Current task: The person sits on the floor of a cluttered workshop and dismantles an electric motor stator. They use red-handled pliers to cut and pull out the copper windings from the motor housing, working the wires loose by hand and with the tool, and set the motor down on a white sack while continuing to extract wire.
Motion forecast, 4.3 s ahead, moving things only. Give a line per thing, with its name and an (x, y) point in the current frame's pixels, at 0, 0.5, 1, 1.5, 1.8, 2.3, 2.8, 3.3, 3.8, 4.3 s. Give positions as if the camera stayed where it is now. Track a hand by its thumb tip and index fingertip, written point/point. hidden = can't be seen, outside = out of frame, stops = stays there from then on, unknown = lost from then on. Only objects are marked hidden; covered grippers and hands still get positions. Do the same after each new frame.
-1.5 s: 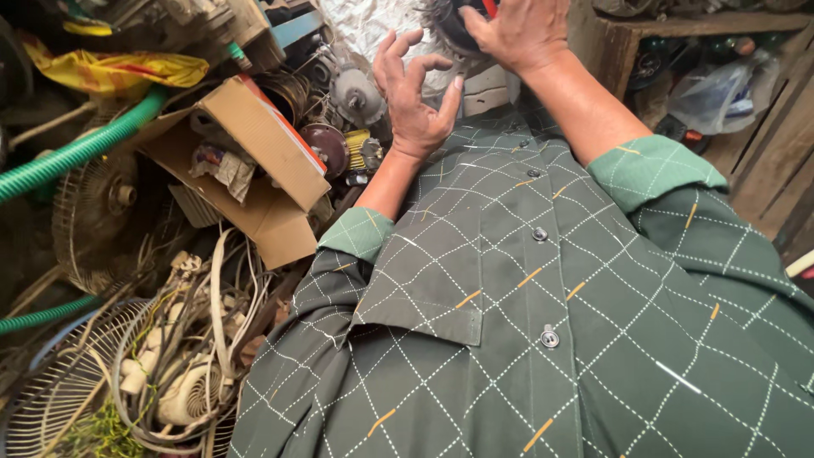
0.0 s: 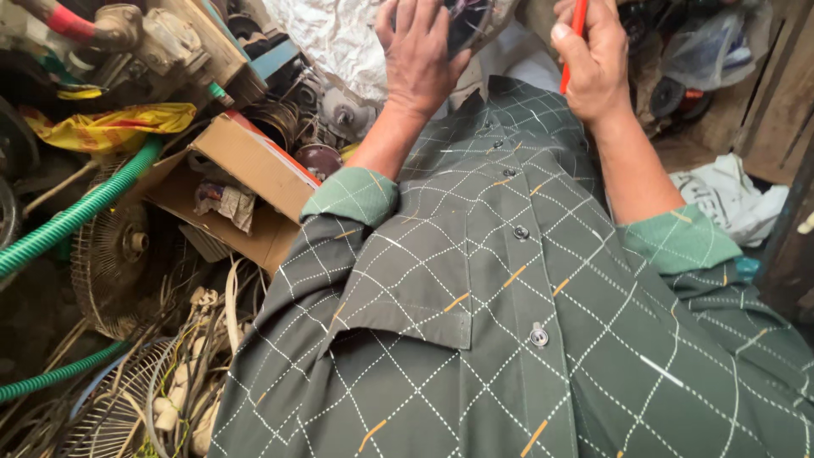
finned electric motor stator: (458, 18) (455, 18) (452, 18) (452, 13) (463, 13) (447, 5) outside outside outside outside
red-handled cutting pliers: (577, 25) (567, 34) (550, 38) (475, 58) (481, 64) (487, 56) (457, 77) (454, 60) (450, 49) (436, 38)
right hand: (558, 27)/(561, 17) (548, 61)/(545, 54) (538, 75)/(536, 68) (495, 109)/(464, 69) (506, 97)/(468, 71) (498, 72)/(485, 68) (445, 88)/(438, 93) (428, 50)/(435, 71) (427, 35)/(429, 68) (410, 33)/(423, 60)

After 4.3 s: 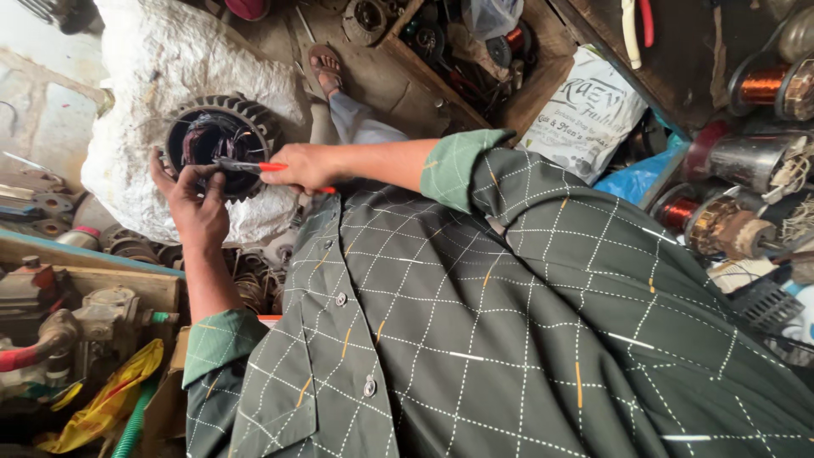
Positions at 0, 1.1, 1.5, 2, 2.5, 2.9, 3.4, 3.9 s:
finned electric motor stator: (221, 146) (201, 153) (197, 156) (192, 159) (193, 159) (193, 160) (191, 160) (197, 158)
red-handled cutting pliers: (267, 170) outside stops
left hand: (223, 170)/(216, 166) (178, 166)/(180, 163) (191, 163)/(171, 157) (184, 162)/(175, 172) (192, 163)/(182, 178) (188, 164)/(179, 179) (184, 166)/(178, 181) (170, 160)/(181, 175)
right hand: (249, 182)/(278, 187) outside outside outside outside outside outside outside

